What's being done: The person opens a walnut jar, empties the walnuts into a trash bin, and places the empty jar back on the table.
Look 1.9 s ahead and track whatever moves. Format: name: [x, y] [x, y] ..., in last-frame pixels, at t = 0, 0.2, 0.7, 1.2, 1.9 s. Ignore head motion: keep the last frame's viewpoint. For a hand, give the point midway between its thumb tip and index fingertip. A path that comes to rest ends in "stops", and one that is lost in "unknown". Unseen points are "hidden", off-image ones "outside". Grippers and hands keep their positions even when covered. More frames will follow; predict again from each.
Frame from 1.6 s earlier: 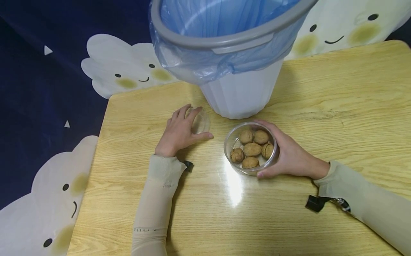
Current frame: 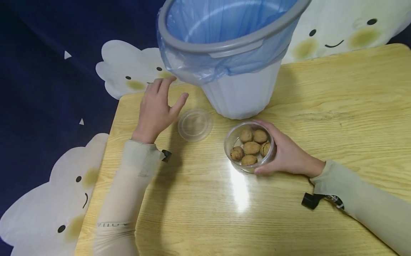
left hand: [182, 87] [178, 83] [168, 72] [154, 51] [142, 19]

